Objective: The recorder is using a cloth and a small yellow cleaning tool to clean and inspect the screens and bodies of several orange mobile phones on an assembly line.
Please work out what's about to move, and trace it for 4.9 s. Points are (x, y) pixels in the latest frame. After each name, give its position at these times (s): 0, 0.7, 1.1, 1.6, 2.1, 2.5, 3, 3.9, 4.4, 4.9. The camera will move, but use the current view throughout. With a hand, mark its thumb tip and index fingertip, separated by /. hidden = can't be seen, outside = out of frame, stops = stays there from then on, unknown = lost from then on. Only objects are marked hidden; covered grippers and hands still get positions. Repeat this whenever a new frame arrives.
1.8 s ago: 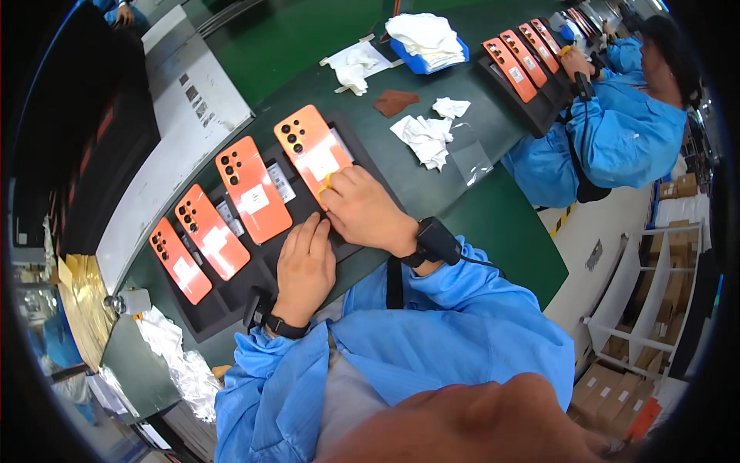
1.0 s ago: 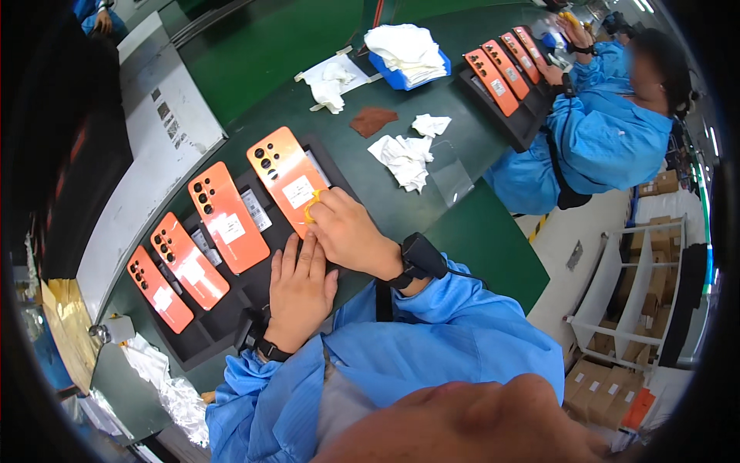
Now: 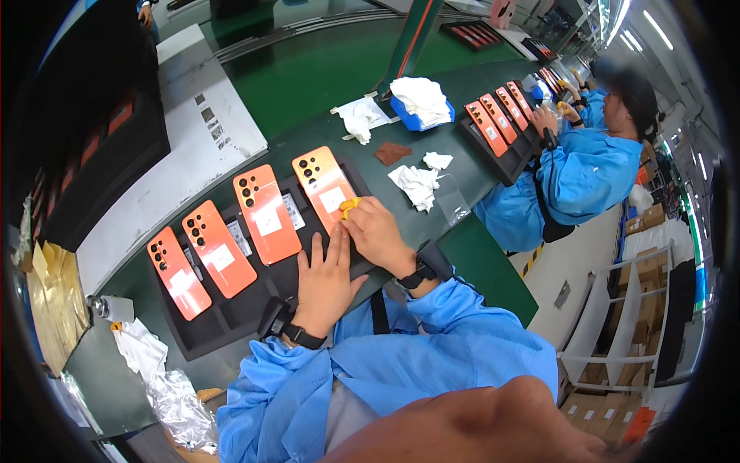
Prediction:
clear protective film sheets: (326, 189) (380, 53) (266, 212) (264, 208) (265, 204) (282, 186) (199, 241) (212, 251) (217, 245) (220, 244)
left hand: (362, 278)/(343, 235) (369, 273)/(351, 232) (300, 275)/(280, 267) (279, 267)/(274, 260) (297, 277)/(280, 257) (313, 277)/(285, 252) (278, 295)/(263, 284) (248, 303)/(237, 299) (251, 292)/(242, 283) (257, 296)/(241, 282)
right hand: (346, 224)/(345, 218) (404, 81)/(400, 74) (292, 250)/(290, 246) (288, 262)/(283, 248) (283, 247)/(282, 242) (294, 161)/(296, 161) (231, 253)/(220, 248) (244, 283)/(234, 280) (238, 270)/(244, 266) (238, 274)/(247, 266)

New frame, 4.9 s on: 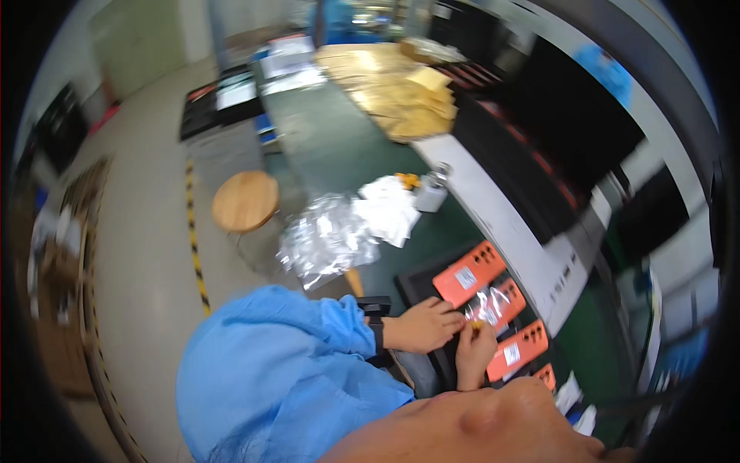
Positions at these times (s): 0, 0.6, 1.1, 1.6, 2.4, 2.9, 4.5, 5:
left hand: (447, 338)/(459, 324) (435, 321)/(450, 307) (436, 325)/(455, 311) (437, 345)/(452, 328) (447, 350)/(458, 333) (448, 350)/(460, 331) stops
right hand: (467, 322)/(471, 328) (453, 316)/(459, 312) (450, 320)/(455, 315) (457, 329)/(464, 325) (467, 328)/(471, 329) (469, 326)/(472, 328) (467, 324)/(475, 322) (469, 327)/(475, 322)

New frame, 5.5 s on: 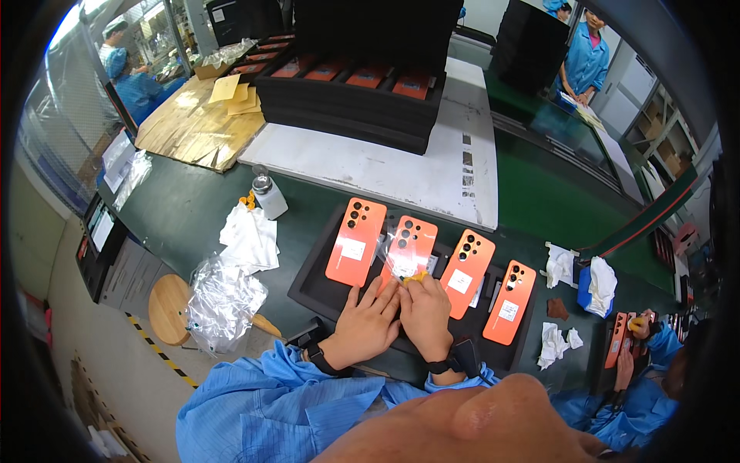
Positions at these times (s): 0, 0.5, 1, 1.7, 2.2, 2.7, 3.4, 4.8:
clear protective film sheets: (406, 251) (403, 251) (403, 249) (402, 247) (405, 251) (476, 185) (355, 220) (348, 221)
left hand: (398, 321)/(398, 292) (399, 318)/(399, 288) (399, 319)/(401, 287) (398, 318)/(399, 288) (419, 315)/(415, 285) (420, 314)/(417, 280) (346, 284)/(334, 266) (332, 253)/(330, 261)
right hand: (402, 288)/(407, 285) (404, 283)/(407, 283) (408, 280)/(412, 280) (405, 281)/(408, 281) (415, 278)/(415, 277) (506, 208)/(504, 208) (357, 274)/(361, 260) (341, 272)/(347, 263)

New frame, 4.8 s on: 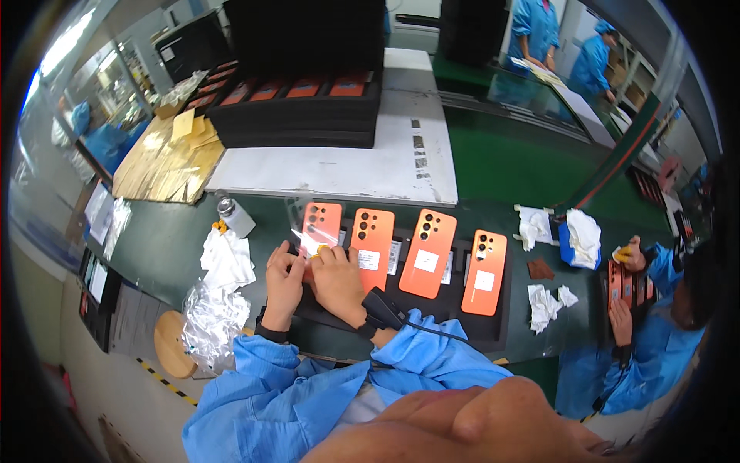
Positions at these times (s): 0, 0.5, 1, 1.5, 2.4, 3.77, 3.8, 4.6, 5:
clear protective film sheets: (310, 226) (307, 225) (311, 222) (352, 160) (222, 259) (223, 297) (222, 297) hidden hidden
pile of crumpled clear plastic film: (214, 325) (214, 325) (214, 325) (214, 325) (214, 325) (232, 309) (232, 309) (247, 328) (245, 339)
left hand: (302, 258)/(302, 266) (323, 296)/(310, 271) (338, 301)/(323, 270) (341, 299)/(322, 267) (221, 287)/(219, 274) (218, 297)/(207, 302) (218, 299)/(207, 303) (230, 298)/(212, 299) (227, 301)/(207, 303)
right hand: (313, 274)/(317, 265) (317, 265)/(318, 262) (323, 249)/(327, 249) (373, 224)/(370, 209) (306, 294)/(303, 275) (301, 211)/(299, 204) (295, 203)/(293, 196) (227, 239)/(224, 235) (226, 243)/(223, 239)

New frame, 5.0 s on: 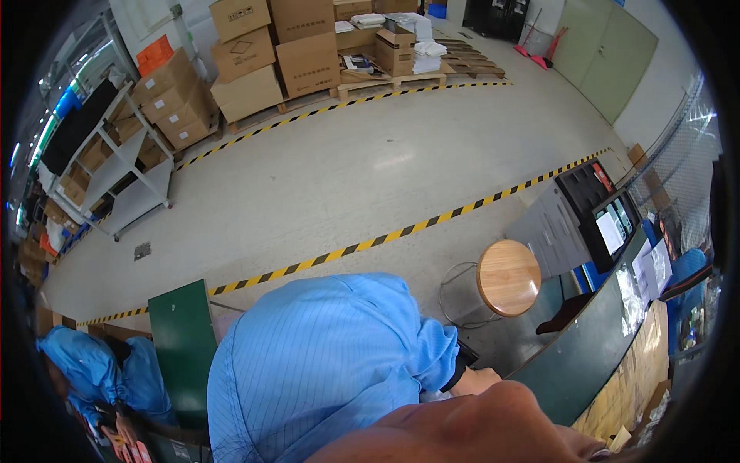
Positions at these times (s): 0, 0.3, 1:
pile of crumpled clear plastic film: (437, 396) (510, 384) (540, 357)
left hand: (473, 413)/(492, 394) (506, 407)/(526, 379) (559, 346)/(564, 323)
right hand: (523, 401)/(529, 400) (523, 403)/(529, 402) outside

